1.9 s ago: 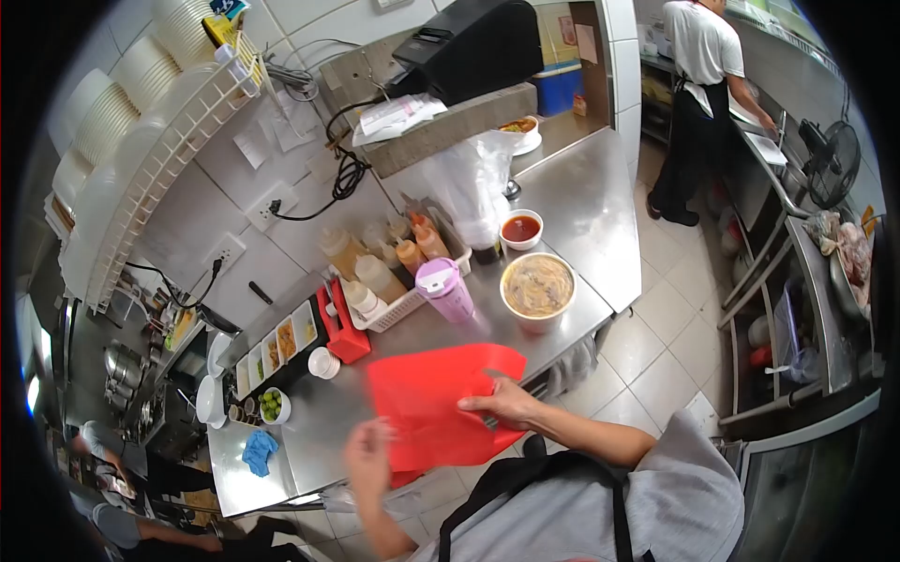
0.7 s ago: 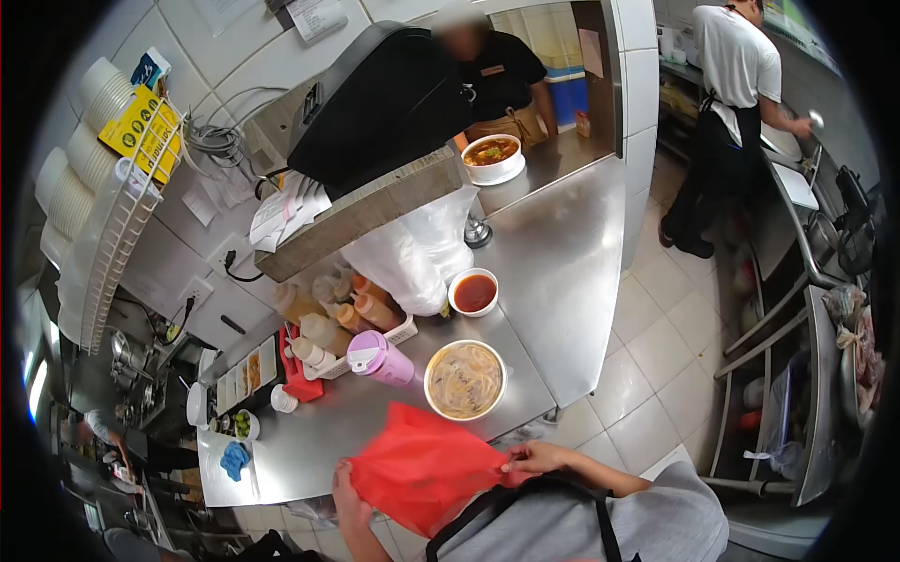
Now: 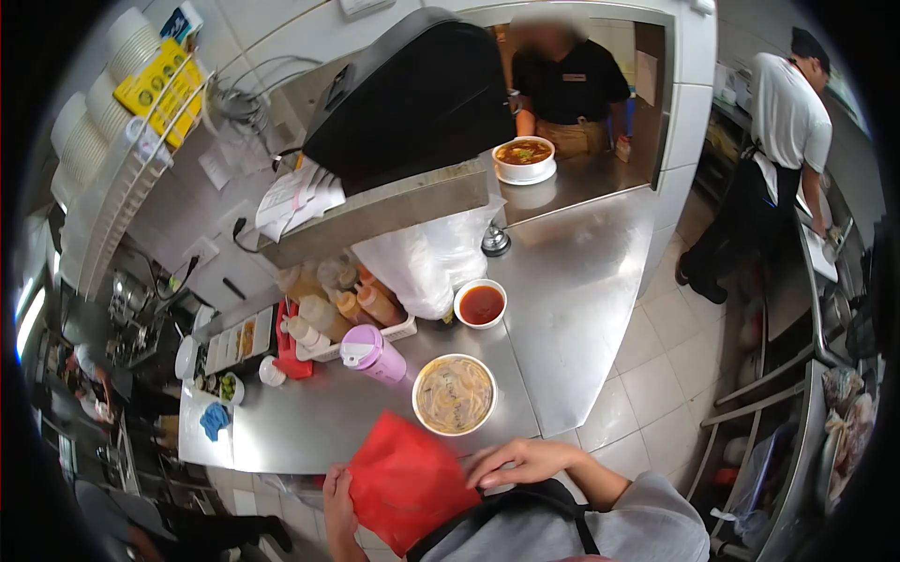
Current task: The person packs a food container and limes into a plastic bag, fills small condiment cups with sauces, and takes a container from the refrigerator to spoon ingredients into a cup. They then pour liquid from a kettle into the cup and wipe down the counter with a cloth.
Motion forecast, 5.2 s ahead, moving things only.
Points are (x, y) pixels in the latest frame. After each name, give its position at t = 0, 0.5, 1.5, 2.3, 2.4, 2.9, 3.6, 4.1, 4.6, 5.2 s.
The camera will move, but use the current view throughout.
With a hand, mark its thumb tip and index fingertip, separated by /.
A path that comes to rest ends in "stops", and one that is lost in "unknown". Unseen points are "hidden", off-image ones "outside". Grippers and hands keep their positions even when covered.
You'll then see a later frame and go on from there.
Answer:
red plastic bag: (408, 481) (368, 505) (402, 446) (326, 510) (308, 506) (344, 447) (347, 434) (320, 411) (282, 392) (282, 399)
round lidded food container: (454, 395) (454, 395) (469, 428) (378, 484) (368, 483) (365, 436) (339, 443) (319, 407) (290, 403) (281, 401)
left hand: (347, 473)/(351, 471) (377, 503)/(378, 494) (440, 443)/(440, 412) (308, 503)/(308, 472) (292, 507)/(287, 473) (355, 559)/(359, 543) (332, 460)/(350, 437) (346, 479)/(358, 470) (221, 366)/(228, 366) (303, 500)/(318, 493)
right hand: (487, 486)/(472, 487) (411, 476)/(402, 472) (497, 428)/(505, 412) (391, 469)/(373, 467) (373, 472)/(357, 469) (365, 442)/(356, 442) (334, 433)/(330, 431) (303, 420)/(318, 410) (299, 374)/(297, 368) (269, 385)/(262, 371)

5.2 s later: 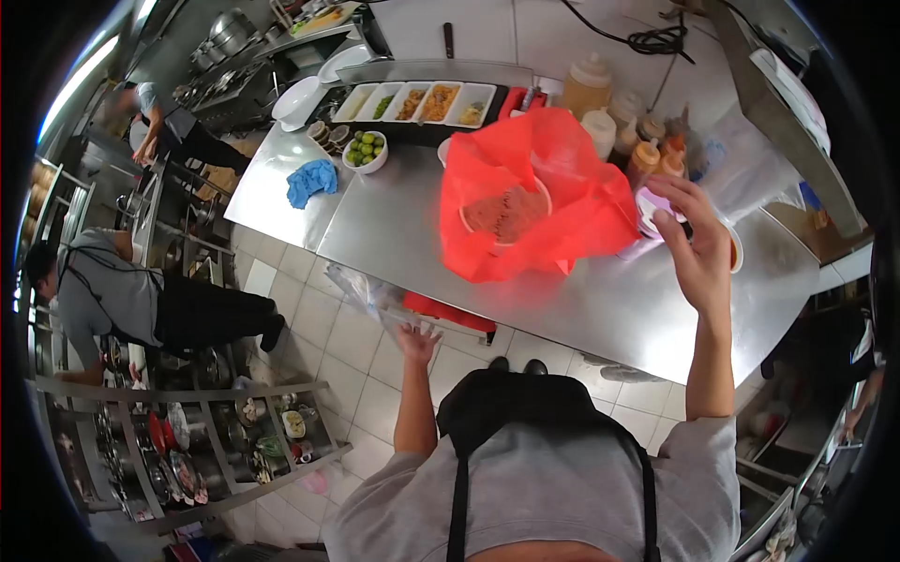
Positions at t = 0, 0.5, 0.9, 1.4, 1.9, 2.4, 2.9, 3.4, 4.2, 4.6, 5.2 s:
handful of limes: hidden hidden hidden hidden (342, 131) (329, 190) (356, 181) (384, 223) (374, 204) (405, 150) (308, 204)
small clear plastic bag: hidden hidden hidden hidden hidden hidden hidden hidden (792, 201) (537, 144) (365, 220)
left hand: (390, 325)/(405, 320) (424, 284)/(438, 292) (391, 247)/(397, 251) (348, 145)/(347, 134) (343, 135)/(343, 126) (322, 186)/(323, 183) (357, 173)/(368, 173) (387, 200)/(393, 195) (361, 179)/(374, 175) (387, 110)/(440, 116) (332, 224)/(321, 216)
right hand: (661, 218)/(653, 191) (562, 162)/(586, 131) (583, 224)/(631, 181) (626, 160)/(646, 138) (407, 137)/(409, 129) (353, 155)/(358, 144) (351, 187)/(351, 167) (799, 198)/(799, 203) (801, 217)/(806, 205) (596, 143)/(588, 174) (320, 240)/(345, 225)

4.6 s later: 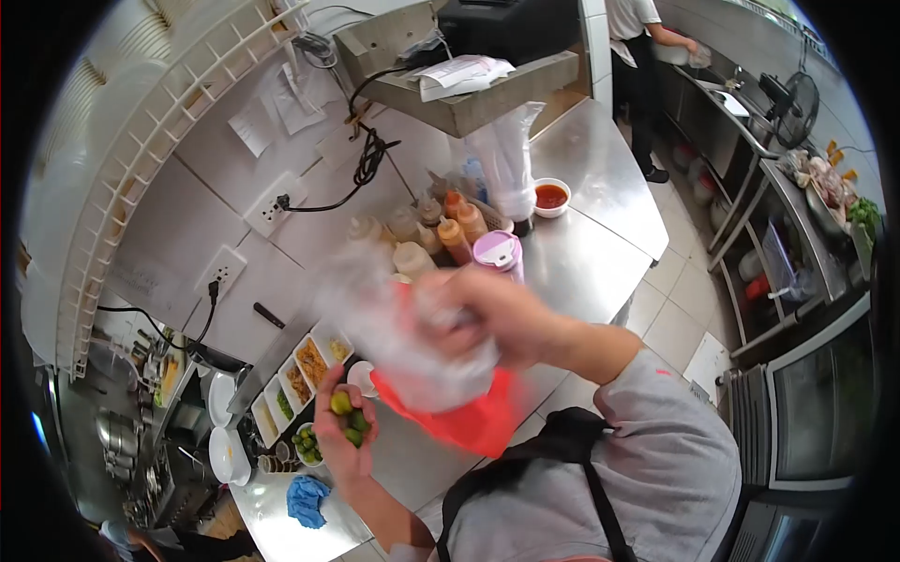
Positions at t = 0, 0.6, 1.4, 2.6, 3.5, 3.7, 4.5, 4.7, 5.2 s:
handful of limes: (349, 417) (340, 509) outside hidden (522, 550) hidden hidden hidden (526, 538)
small clear plastic bag: (415, 337) (385, 478) (539, 506) (379, 480) (507, 540) (467, 497) (503, 489) (514, 496) (536, 513)
left hand: (312, 408)/(339, 376) (368, 503)/(358, 506) (464, 551)/(469, 543) (431, 481)/(397, 464) (504, 541)/(514, 533) (463, 487)/(464, 481) (501, 496)/(501, 492) (512, 501)/(512, 496) (516, 517)/(523, 510)
right hand: (435, 299)/(451, 316) (380, 516)/(379, 493) (524, 533)/(517, 523) (392, 500)/(382, 484) (489, 508)/(484, 511) (475, 485)/(461, 478) (514, 502)/(514, 494) (529, 489)/(525, 484) (561, 490)/(551, 486)

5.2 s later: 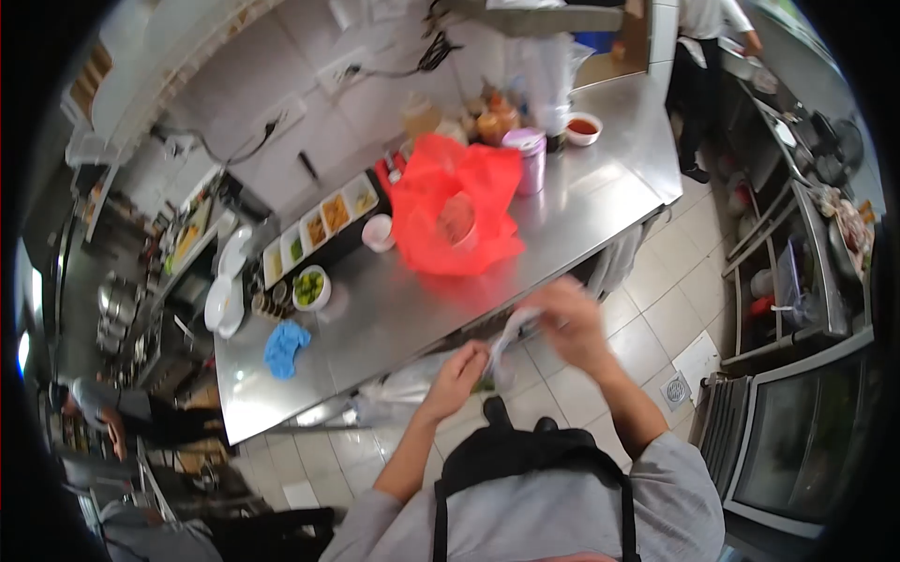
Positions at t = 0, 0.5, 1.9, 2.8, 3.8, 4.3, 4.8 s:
handful of limes: (487, 379) (430, 207) hidden hidden hidden hidden hidden
small clear plastic bag: (503, 351) (427, 201) hidden hidden hidden hidden hidden
small white condiment cup: hidden hidden (355, 277) (536, 317) (612, 178) (627, 171) (626, 138)
small white condiment cup: hidden hidden (386, 239) (603, 255) (626, 149) (623, 123) (623, 123)
left hand: (482, 359)/(490, 356) (405, 195)/(394, 192) (361, 284)/(357, 287) (541, 305)/(543, 307) (607, 166)/(604, 172) (627, 170)/(610, 159) (587, 118)/(592, 128)
right hand: (533, 323)/(525, 305) (437, 205)/(433, 193) (389, 234)/(393, 219) (604, 241)/(609, 243) (637, 148)/(640, 146) (632, 157)/(630, 159) (579, 92)/(568, 93)

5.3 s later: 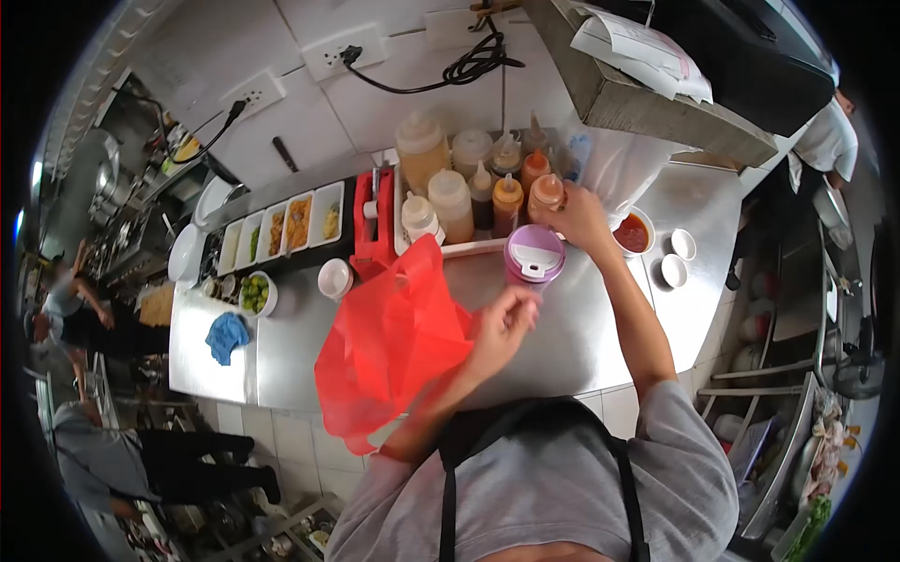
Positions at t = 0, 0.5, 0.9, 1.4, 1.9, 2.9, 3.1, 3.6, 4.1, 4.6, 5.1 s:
red sauce squeeze bottle: (547, 198) (703, 262) (725, 228) (724, 230) (727, 244) (736, 220) (739, 219) (734, 215) (738, 219) (732, 232) (698, 266)
purple lidded tumbler: (534, 259) (518, 264) (497, 268) stops
left hand: (533, 308)/(537, 301) (540, 291)/(496, 258) (525, 294)/(462, 287) (665, 266)/(666, 259) (678, 239)/(680, 232) (660, 289)/(662, 280) (629, 325)/(632, 317) (600, 341)/(606, 332) (588, 344)/(593, 335) (598, 354)/(603, 344) (517, 205)/(504, 189)
right hand: (537, 215)/(557, 194) (689, 285)/(707, 262) (723, 250)/(723, 227) (724, 248)/(720, 229) (723, 263)/(726, 241) (729, 230)/(731, 226) (734, 227)/(735, 222) (732, 229)/(727, 216) (735, 228)/(734, 222) (726, 245)/(730, 240) (692, 275)/(694, 244)

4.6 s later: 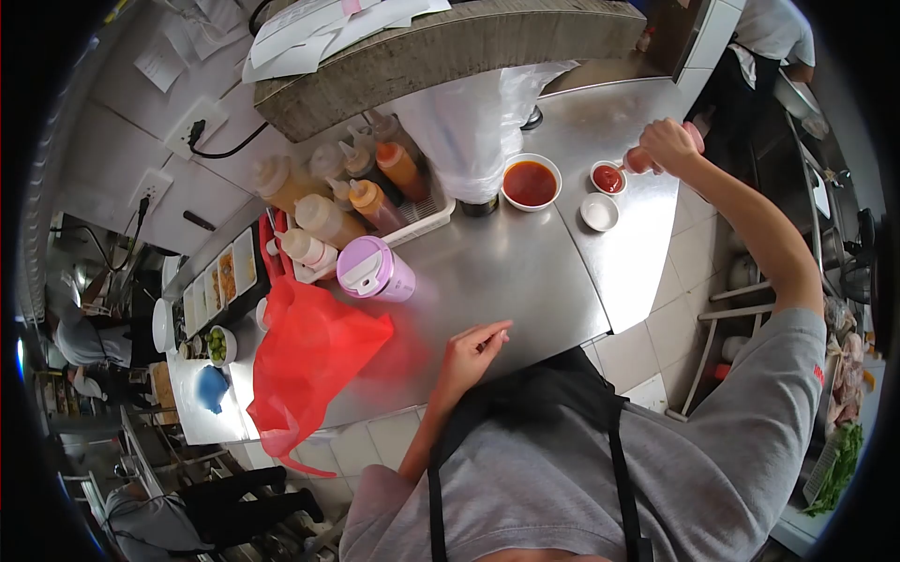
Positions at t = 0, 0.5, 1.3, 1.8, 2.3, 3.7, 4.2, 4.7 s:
red sauce squeeze bottle: (662, 148) (606, 204) (403, 192) stops
orange-capped sauce squeeze bottle: (399, 169) (399, 169) (385, 157) (396, 263) (657, 185) (662, 210) (644, 185) (658, 177)
left hand: (501, 335)/(507, 323) (316, 231)/(311, 216) (382, 152)/(373, 146) (398, 275)/(364, 242) (516, 361)/(519, 334) (597, 204)/(591, 201) (558, 284)/(560, 269) (531, 311)/(535, 298)
right hand: (658, 165)/(661, 157) (597, 219)/(595, 179) (437, 226)/(449, 186) (420, 302)/(415, 219) (663, 223)/(684, 191) (664, 238)/(667, 207) (649, 201)/(645, 193) (653, 188)/(655, 187)

